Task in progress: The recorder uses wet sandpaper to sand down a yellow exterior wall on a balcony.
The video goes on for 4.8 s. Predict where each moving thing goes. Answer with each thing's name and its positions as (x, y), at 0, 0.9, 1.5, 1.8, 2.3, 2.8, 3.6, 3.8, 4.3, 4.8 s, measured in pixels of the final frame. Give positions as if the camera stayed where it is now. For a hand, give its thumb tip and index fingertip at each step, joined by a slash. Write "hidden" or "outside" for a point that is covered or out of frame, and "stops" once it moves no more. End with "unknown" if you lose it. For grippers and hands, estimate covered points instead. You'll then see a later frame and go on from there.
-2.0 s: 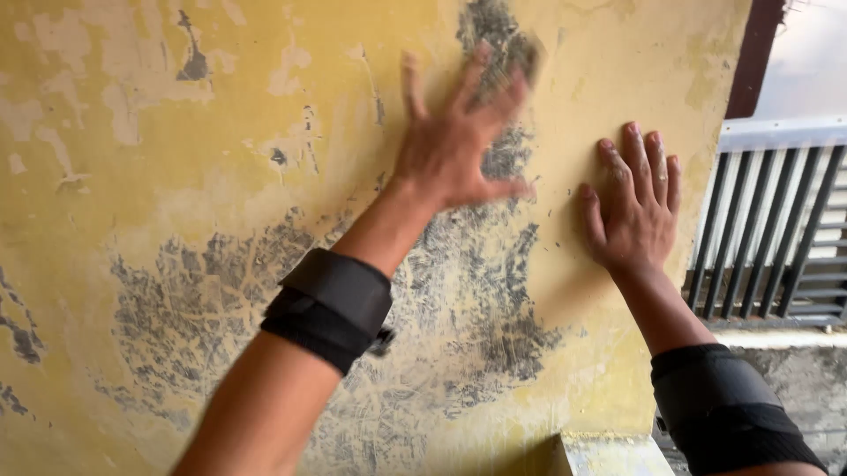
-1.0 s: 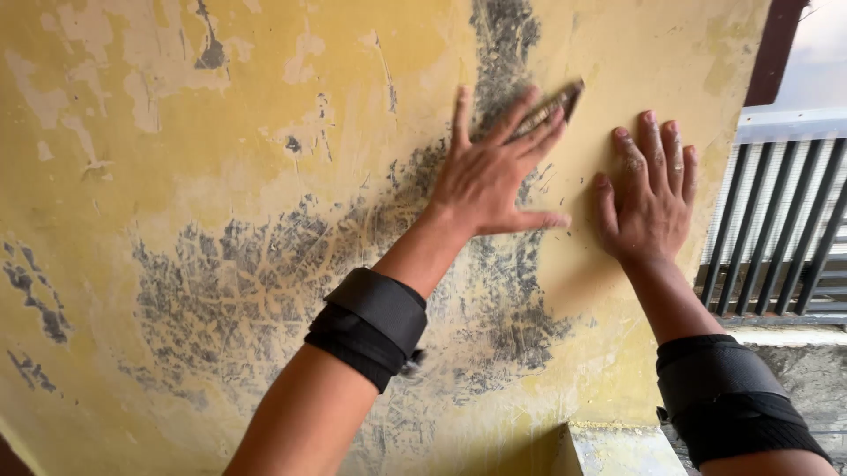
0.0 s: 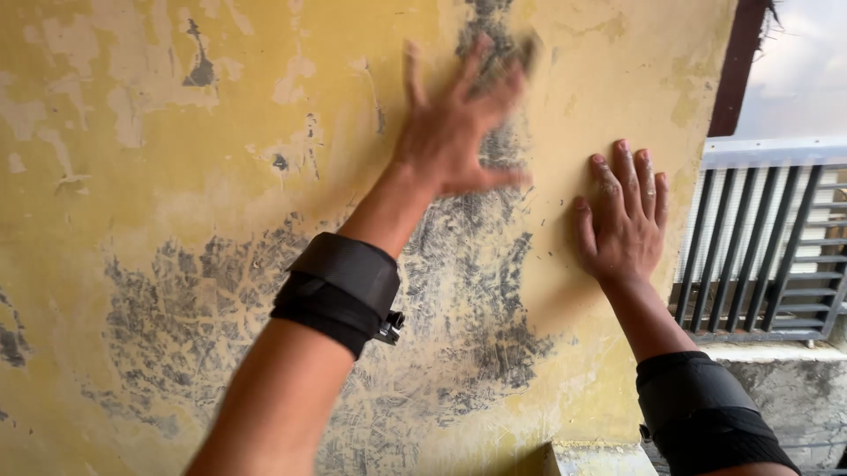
folded piece of sandpaper: (517, 62) (544, 99) (521, 49) (521, 102) (523, 71) (533, 48) (535, 125) (546, 74) (540, 65) (511, 161)
left hand: (527, 174)/(518, 86) (546, 183)/(533, 117) (579, 153)/(530, 60) (570, 206)/(527, 112) (575, 187)/(531, 83) (594, 155)/(536, 61) (596, 192)/(539, 121) (611, 160)/(545, 86) (602, 152)/(543, 74) (548, 253)/(514, 174)

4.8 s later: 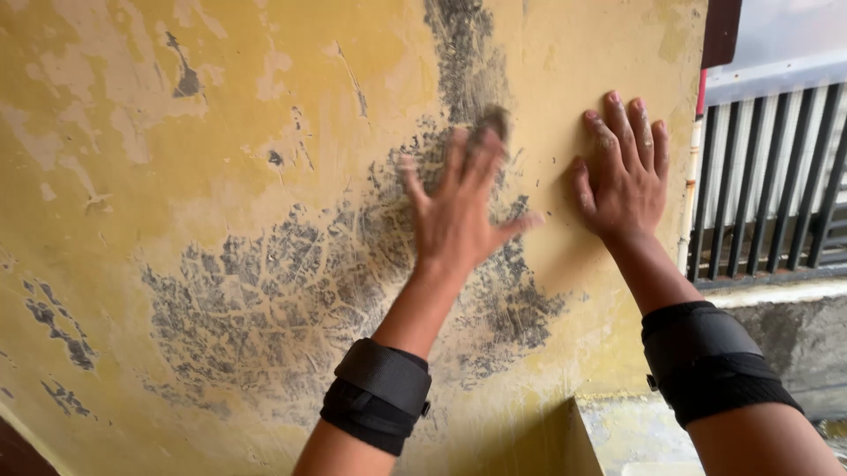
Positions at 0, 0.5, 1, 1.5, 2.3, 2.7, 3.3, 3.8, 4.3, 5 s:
folded piece of sandpaper: (491, 130) (488, 119) (528, 147) (502, 102) (485, 96) (488, 116) (445, 317) (424, 330) (530, 364) (570, 404)
left hand: (539, 221)/(497, 143) (537, 224)/(509, 136) (532, 233)/(526, 141) (512, 222)/(517, 124) (501, 206)/(494, 126) (496, 215)/(495, 133) (475, 395)/(449, 322) (364, 365)/(426, 324) (481, 365)/(538, 365) (531, 392)/(578, 401)
right hand: (582, 163)/(593, 113) (582, 166)/(592, 115) (583, 164)/(594, 111) (581, 165)/(593, 113) (579, 171)/(590, 117) (578, 170)/(591, 117) (583, 174)/(597, 120) (578, 168)/(588, 121) (607, 413)/(623, 386) outside

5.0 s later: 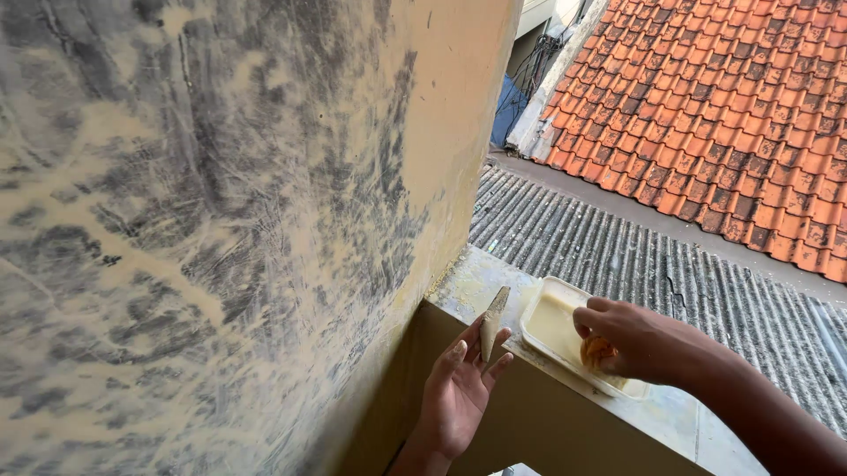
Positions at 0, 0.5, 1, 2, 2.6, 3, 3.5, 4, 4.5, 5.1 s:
folded piece of sandpaper: (492, 324) (503, 326) (523, 322) (555, 292) (563, 261) (563, 272) (559, 276) (557, 281) (554, 279) (495, 263)
orange rag: (598, 353) (616, 329) (603, 333) (603, 306) (571, 304) (600, 261) (599, 248) (610, 248) (612, 249) (557, 277)
left hand: (457, 345)/(485, 318) (472, 348)/(498, 316) (498, 346)/(521, 315) (534, 304)/(546, 296) (537, 274)/(553, 274) (545, 271)/(558, 271) (543, 266)/(558, 265) (537, 272)/(551, 264) (533, 281)/(547, 275) (476, 273)/(488, 274)
right hand: (598, 369)/(590, 341) (606, 345)/(591, 308) (595, 341)/(593, 329) (591, 324)/(591, 291) (560, 316)/(558, 289) (583, 273)/(589, 251) (586, 260)/(596, 234) (581, 265)/(594, 247) (580, 276)/(590, 254) (539, 294)/(543, 271)

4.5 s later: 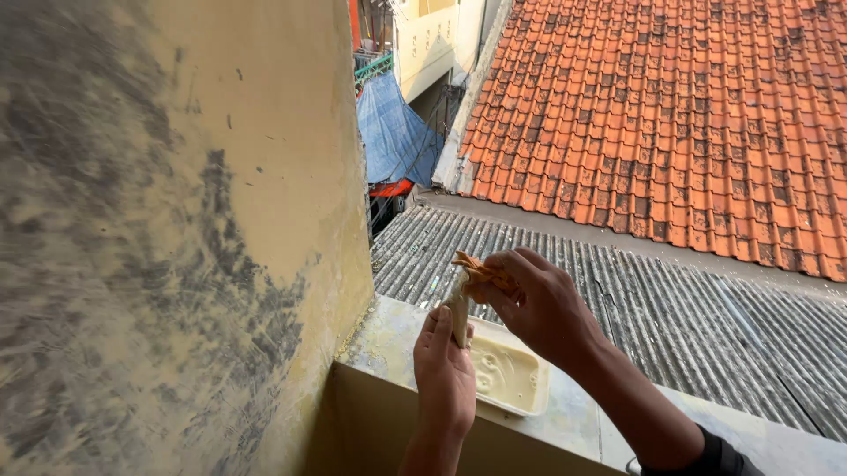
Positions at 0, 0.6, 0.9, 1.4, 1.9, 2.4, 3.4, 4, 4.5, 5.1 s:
folded piece of sandpaper: (459, 308) (398, 308) (378, 319) (336, 369) (317, 391) (364, 292) (362, 228) (250, 126) (220, 95) (229, 108)
orange rag: (486, 275) (437, 316) (430, 283) (316, 101) (375, 282) outside (415, 235) outside outside (329, 137)
left hand: (440, 316)/(453, 306) (381, 323)/(394, 321) (371, 350)/(384, 342) (347, 413)/(355, 400) (343, 435)/(339, 417) (397, 343)/(386, 325) (401, 273)/(390, 264) (363, 211)/(300, 178) (350, 198)/(260, 142) (372, 215)/(261, 147)
right hand: (473, 304)/(478, 280) (438, 332)/(437, 308) (430, 299)/(431, 257) (335, 122)/(332, 70) (388, 280)/(372, 272) (347, 25)/outside (419, 227)/(409, 218) outside outside (330, 130)/(310, 106)

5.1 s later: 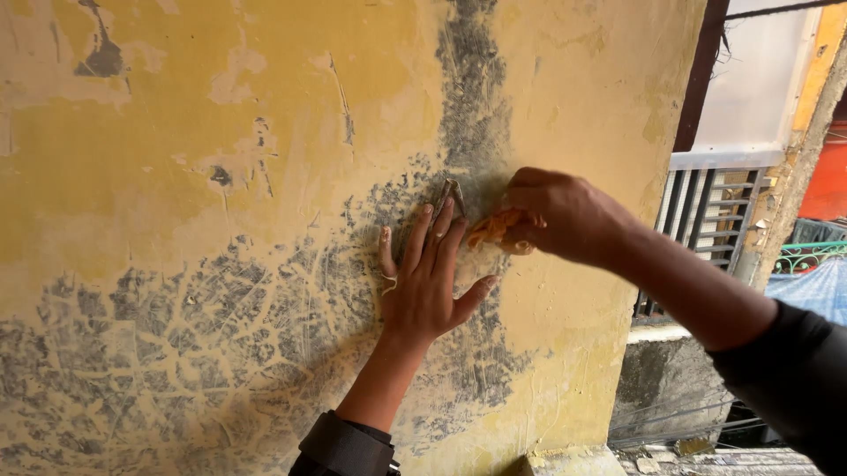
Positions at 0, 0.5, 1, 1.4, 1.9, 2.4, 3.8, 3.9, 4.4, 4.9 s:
orange rag: (500, 230) (566, 85) (598, 150) (574, 280) (651, 108) (531, 200) (520, 75) outside (576, 111) (605, 139)
right hand: (502, 226)/(499, 212) (575, 102)/(576, 97) (598, 164)/(591, 164) (594, 283)/(585, 272) (670, 114)/(670, 100) (542, 197)/(544, 185) (538, 85)/(532, 65) (597, 18)/outside (591, 124)/(603, 102) (615, 151)/(618, 137)

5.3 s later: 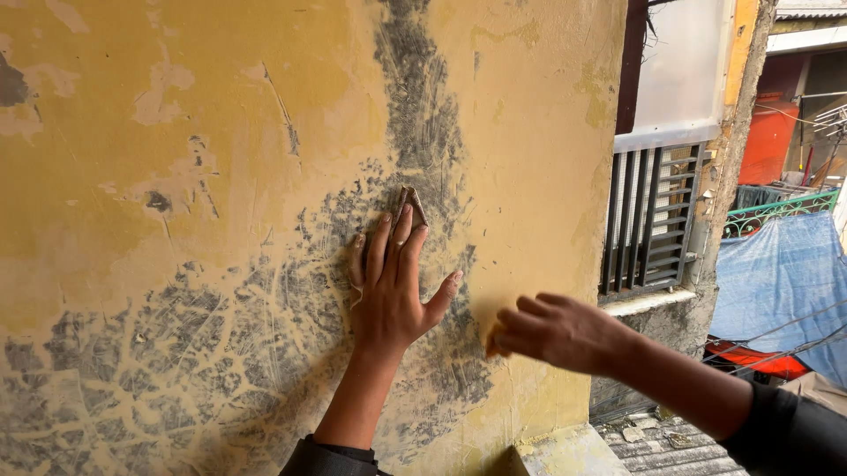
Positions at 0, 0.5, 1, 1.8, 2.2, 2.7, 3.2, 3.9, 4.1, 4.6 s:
folded piece of sandpaper: (410, 209) (408, 208) (417, 200) (395, 225) (450, 340) (465, 412) (467, 399) (522, 306) (498, 337) (510, 329)
orange rag: (496, 338) (473, 306) (611, 441) outside stops
left hand: (454, 271)/(422, 227) (453, 267)/(422, 225) (459, 264)/(428, 224) (414, 292)/(406, 246) (396, 328)/(449, 322) (445, 397)/(458, 395) (449, 394)/(463, 395) (445, 317)/(446, 282) (457, 318)/(454, 277) (467, 333)/(455, 278)
right hand: (513, 334)/(493, 331) (499, 309)/(475, 295) (620, 444)/(598, 424) (531, 386)/(537, 356) (460, 346)/(464, 316) (472, 417)/(474, 406) (457, 415)/(465, 383) (483, 342)/(515, 315) (470, 360)/(503, 331) (474, 359)/(507, 328)

